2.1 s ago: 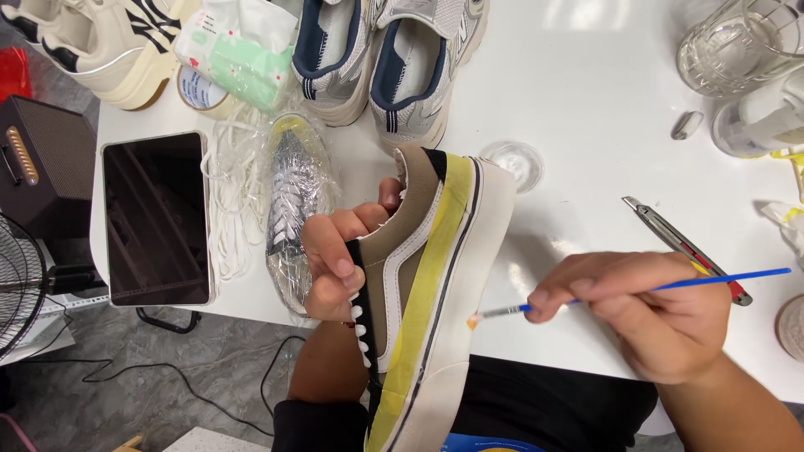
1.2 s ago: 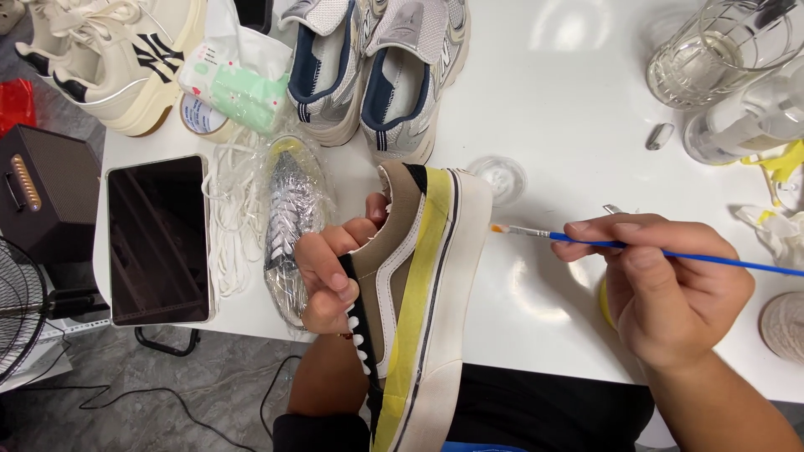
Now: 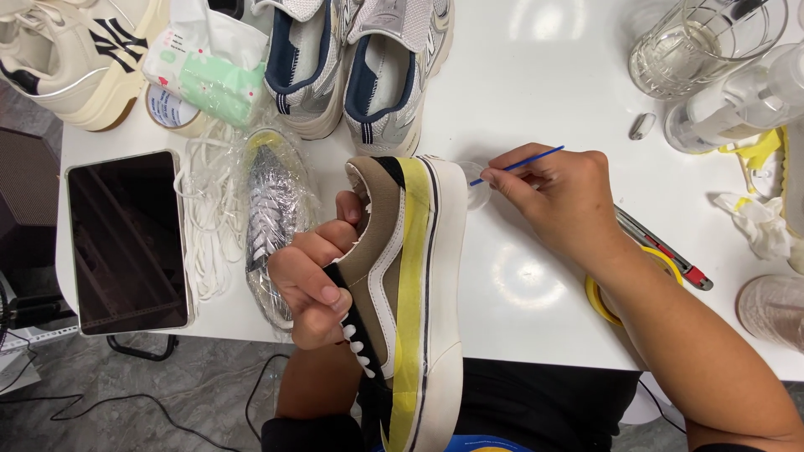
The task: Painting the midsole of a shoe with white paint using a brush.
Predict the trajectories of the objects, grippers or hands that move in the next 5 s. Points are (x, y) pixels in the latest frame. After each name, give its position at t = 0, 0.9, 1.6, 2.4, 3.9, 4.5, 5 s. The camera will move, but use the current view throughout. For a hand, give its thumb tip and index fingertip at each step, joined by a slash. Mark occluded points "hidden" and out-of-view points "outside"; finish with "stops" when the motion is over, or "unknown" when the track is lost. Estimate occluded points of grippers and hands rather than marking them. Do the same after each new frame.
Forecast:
brown and black sneaker with yellow masking tape: (404, 304) (388, 316) (393, 318) (402, 321) (400, 322) (413, 319) (417, 316)
blue-handled paintbrush: (513, 167) (604, 267) (610, 304) (632, 329) (654, 256) (602, 373) (587, 386)
left hand: (343, 296)/(331, 295) (318, 295)/(309, 289) (327, 299)/(312, 296) (341, 308)/(325, 308) (334, 308)/(320, 307) (352, 323)/(335, 327) (358, 322)/(340, 326)
right hand: (491, 174)/(492, 167) (576, 247)/(579, 240) (585, 264)/(581, 258) (606, 289)/(615, 285) (651, 243)/(648, 227) (587, 354)/(603, 366) (570, 382)/(576, 370)

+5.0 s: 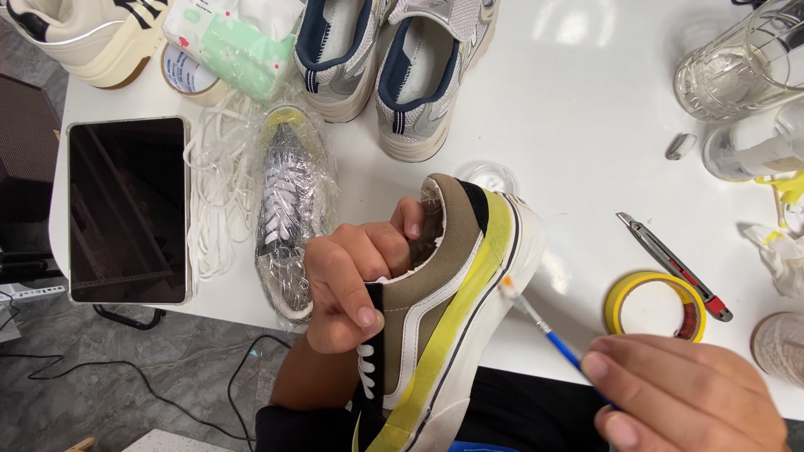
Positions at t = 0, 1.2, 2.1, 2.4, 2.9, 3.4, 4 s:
blue-handled paintbrush: (616, 404) (616, 414) (612, 391) (621, 344) (637, 381) (688, 297) (718, 262)
left hand: (379, 317)/(363, 321) (378, 300)/(362, 303) (377, 299)/(365, 298) (379, 299)/(367, 300) (382, 298)/(370, 298) (378, 305)/(366, 305) (381, 311)/(372, 311)
right hand: (596, 397)/(607, 387) (598, 416)/(593, 391) (587, 387)/(579, 363) (610, 334)/(604, 313) (593, 364)/(594, 346) (710, 286)/(721, 274) (705, 245)/(708, 235)

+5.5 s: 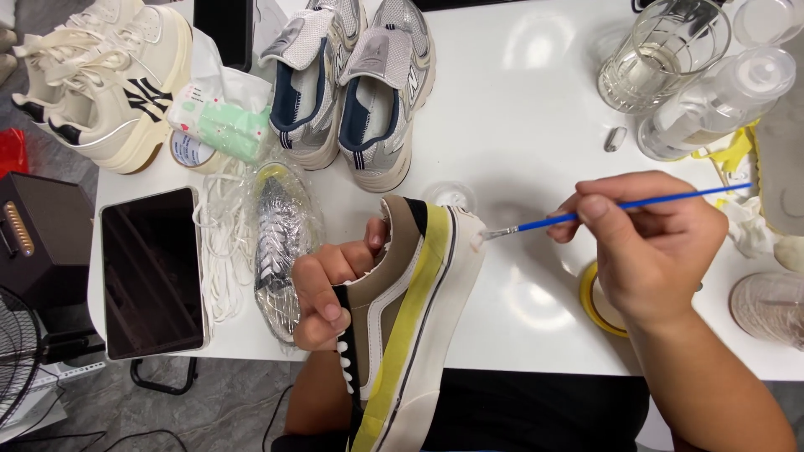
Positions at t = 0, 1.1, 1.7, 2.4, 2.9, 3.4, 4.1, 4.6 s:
brown and black sneaker with yellow masking tape: (402, 329) (406, 320) (411, 316) (415, 308) (417, 307) (420, 303) stops
blue-handled paintbrush: (616, 207) (575, 365) (554, 361) (552, 381) (572, 368) (583, 340) (579, 346) (600, 338)
left hand: (344, 314)/(330, 314) (345, 299)/(335, 296) (350, 297)/(338, 295) (358, 292)/(347, 292) (363, 296)/(349, 299) (364, 295)/(351, 296) stops
right hand: (591, 201)/(585, 201) (559, 363)/(567, 357) (532, 347)/(537, 340) (538, 368)/(539, 356) (565, 368)/(557, 346) (584, 334)/(574, 315) (578, 342)/(572, 321) (603, 335)/(603, 321)

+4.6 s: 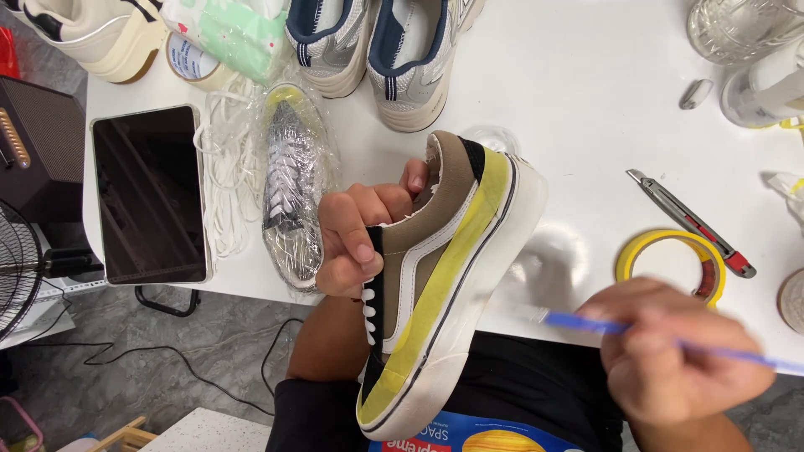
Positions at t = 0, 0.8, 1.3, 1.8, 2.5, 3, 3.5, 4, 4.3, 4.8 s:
brown and black sneaker with yellow masking tape: (443, 280) (441, 278) (441, 283) (437, 286) (436, 291) (423, 295) (411, 301) (413, 298) (419, 303) (436, 277)
blue-handled paintbrush: (647, 334) (612, 363) (671, 275) (638, 350) (697, 247) (708, 251) (700, 241) (712, 288) (748, 290) outside
left hand: (376, 260)/(364, 258) (374, 253)/(363, 251) (375, 256)/(362, 253) (369, 259)/(361, 253) (373, 261)/(360, 259) (347, 254)/(347, 251) (338, 271)/(332, 255) (328, 258)/(332, 253) (345, 269)/(333, 270) (452, 280)/(453, 299)
right hand: (651, 330)/(654, 315) (588, 355)/(590, 332) (662, 258)/(672, 243) (600, 343)/(605, 320) (710, 232)/(711, 226) (705, 239)/(678, 236) (728, 233)/(687, 241) (705, 283)/(678, 263) (758, 282)/(719, 268) outside

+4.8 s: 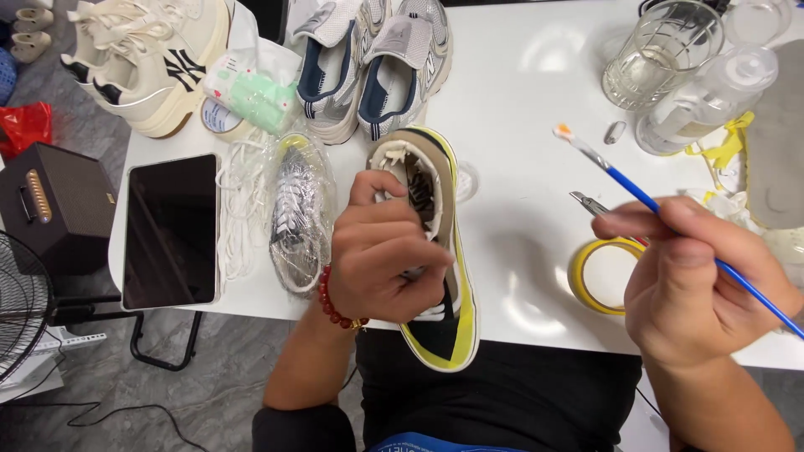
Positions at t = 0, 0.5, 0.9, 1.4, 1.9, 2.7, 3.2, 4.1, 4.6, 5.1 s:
brown and black sneaker with yellow masking tape: (427, 249) (421, 235) (399, 221) (404, 181) (390, 262) (305, 224) (311, 196) (432, 230) (424, 246) (428, 265)
blue-handled paintbrush: (682, 229) (689, 165) (681, 161) (692, 155) (646, 157) (494, 196) (490, 172) (755, 263) (757, 310) (772, 325)
left hand: (439, 253)/(440, 262) (413, 217)/(445, 133) (406, 185)/(404, 115) (385, 179)/(414, 54) (332, 219)/(331, 164) (259, 237)/(205, 212) (271, 191)/(240, 170) (403, 237)/(384, 200) (396, 278)/(376, 266) (403, 304)/(384, 315)
right hand: (691, 247)/(671, 213) (687, 160)/(661, 141) (677, 153)/(651, 141) (696, 144)/(667, 127) (636, 145)/(606, 148) (462, 201)/(452, 189) (478, 175)/(474, 164) outside outside outside

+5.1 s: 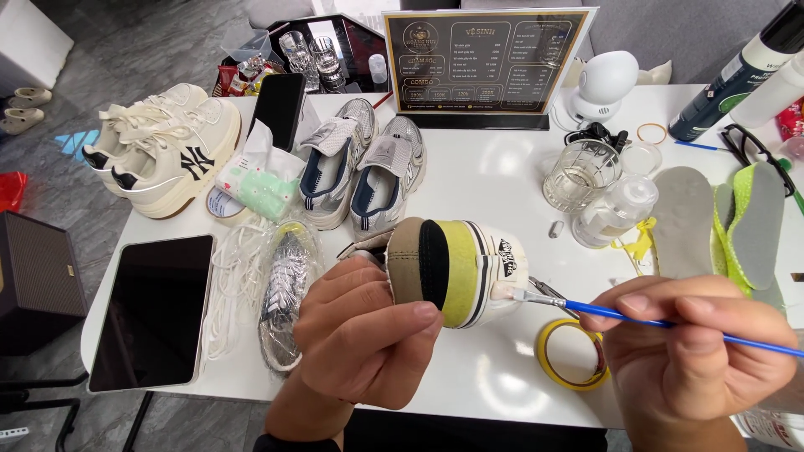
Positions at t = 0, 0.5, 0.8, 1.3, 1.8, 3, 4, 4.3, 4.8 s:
brown and black sneaker with yellow masking tape: (446, 272) (453, 277) (452, 281) (457, 286) (456, 281) (458, 285) (459, 284) (465, 289) (470, 290)
blue-handled paintbrush: (653, 323) (662, 326) (676, 332) (674, 315) (687, 316) (615, 406) (631, 419) (619, 428) (628, 435)
left hand: (425, 305)/(422, 299) (429, 323)/(442, 317) (421, 315)/(429, 309) (422, 311)/(426, 304) (424, 303)/(425, 293) (428, 300)/(427, 280) (457, 311)/(455, 294) (457, 320)/(459, 301) (458, 323)/(463, 301)
right hand: (706, 337)/(684, 306) (718, 336)/(689, 320) (761, 341)/(741, 303) (733, 309)/(710, 287) (772, 329)/(743, 298) (648, 428)/(617, 380) (611, 401)/(621, 400) (604, 406)/(616, 411) (621, 426)/(629, 424)

